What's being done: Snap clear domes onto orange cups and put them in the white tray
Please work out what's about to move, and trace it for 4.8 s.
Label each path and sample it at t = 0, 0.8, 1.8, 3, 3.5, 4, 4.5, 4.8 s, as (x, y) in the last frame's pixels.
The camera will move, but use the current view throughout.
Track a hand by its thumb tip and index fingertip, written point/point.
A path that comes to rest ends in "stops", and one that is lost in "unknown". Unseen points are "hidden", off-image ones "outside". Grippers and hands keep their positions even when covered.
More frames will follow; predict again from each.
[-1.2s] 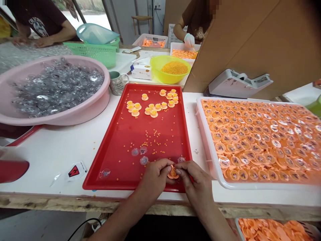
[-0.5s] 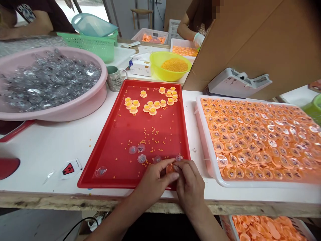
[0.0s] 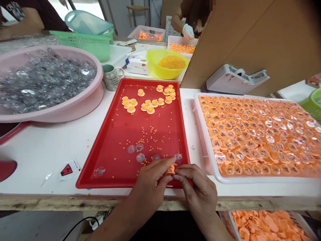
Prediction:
left hand: (170, 173)/(178, 160) (173, 173)/(180, 157) (173, 174)/(181, 167) (178, 178)/(183, 166) (178, 178)/(183, 165) (176, 176)/(179, 159) (178, 176)/(181, 160) (176, 174)/(179, 160)

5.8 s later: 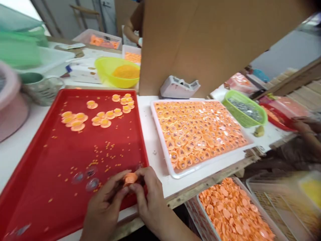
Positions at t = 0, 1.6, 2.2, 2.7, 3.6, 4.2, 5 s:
orange cup: (110, 114) (110, 114) (110, 115) (110, 116) (126, 158) (129, 160) (125, 163)
clear plastic dome: hidden hidden hidden hidden (130, 159) (132, 163) (129, 168)
left hand: (128, 184)/(130, 174) (109, 117)/(105, 107) (113, 126)/(110, 114) (114, 118)/(114, 115) (131, 161)/(132, 155) (132, 167)/(136, 158) (132, 172)/(131, 161)

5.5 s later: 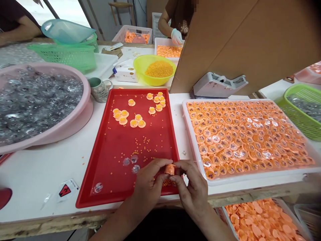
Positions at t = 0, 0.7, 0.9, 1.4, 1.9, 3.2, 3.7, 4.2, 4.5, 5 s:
orange cup: (170, 169) (174, 163) (176, 166) (197, 175) (223, 171) hidden hidden hidden hidden hidden
orange cup: (142, 124) (142, 124) (142, 124) (142, 124) (142, 124) (146, 144) (150, 163) (157, 164) (157, 164) (164, 174)
clear plastic dome: hidden hidden hidden (194, 174) (221, 170) hidden hidden hidden hidden hidden
left hand: (167, 171)/(174, 165) (174, 167)/(171, 159) (179, 171)/(174, 164) (192, 176)/(192, 164) (211, 167)/(209, 175) (143, 147)/(146, 147) (150, 167)/(153, 162) (158, 170)/(161, 164) (158, 170)/(161, 163) (165, 178)/(165, 177)
right hand: (175, 174)/(173, 166) (180, 173)/(174, 159) (179, 176)/(175, 164) (197, 182)/(200, 172) (223, 173)/(223, 166) (156, 184)/(151, 188) (167, 167)/(167, 167) (163, 169)/(164, 163) (166, 169)/(166, 166) (165, 170)/(160, 178)

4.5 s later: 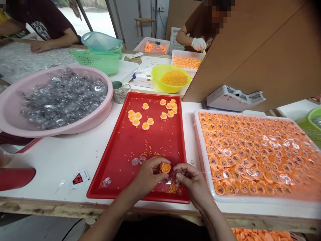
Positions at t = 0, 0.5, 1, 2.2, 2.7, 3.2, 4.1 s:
orange cup: (166, 168) (171, 179) (174, 177) (174, 174) (252, 187) hidden hidden
orange cup: (145, 126) (145, 126) (145, 126) (145, 126) hidden hidden (153, 164)
clear plastic dome: (174, 173) (172, 179) (174, 179) hidden (252, 186) hidden hidden
left hand: (168, 173)/(170, 167) (173, 182)/(173, 182) (175, 184)/(184, 175) (171, 179)/(181, 173) unknown
right hand: (176, 174)/(175, 170) (174, 175)/(169, 182) (179, 179)/(180, 180) (180, 178)/(176, 174) (261, 193)/(260, 189) (248, 185)/(242, 182) (166, 175)/(165, 171)

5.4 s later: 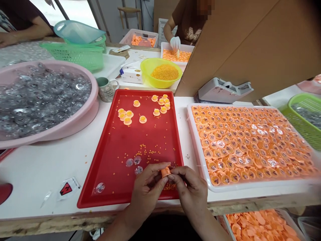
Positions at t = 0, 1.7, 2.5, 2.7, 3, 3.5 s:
orange cup: (143, 119) (146, 134) (147, 163) (156, 166) (159, 166) (163, 174)
left hand: (168, 177)/(168, 167) (153, 134)/(147, 134) (147, 161)/(150, 155) (156, 163)/(158, 158) (160, 163)/(162, 158) (172, 178)/(174, 171)
right hand: (174, 173)/(171, 175) (249, 171)/(248, 169) (164, 169)/(162, 166) (167, 170)/(169, 168) (170, 171)/(172, 168) (167, 169)/(165, 173)

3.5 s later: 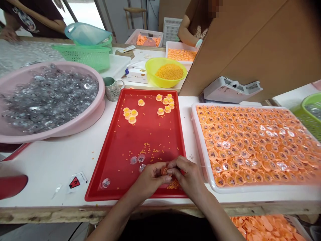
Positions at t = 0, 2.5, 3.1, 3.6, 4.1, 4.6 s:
orange cup: (132, 120) (140, 134) (154, 160) (160, 165) (164, 166) (172, 170)
left hand: (176, 177)/(178, 170) (150, 136)/(147, 136) (159, 167)/(158, 156) (166, 165)/(165, 160) (169, 171)/(168, 159) (173, 174)/(177, 161)
right hand: (171, 168)/(168, 171) (240, 174)/(237, 173) (175, 177)/(168, 176) (173, 174)/(175, 172) (178, 168)/(179, 170) (176, 167)/(177, 166)

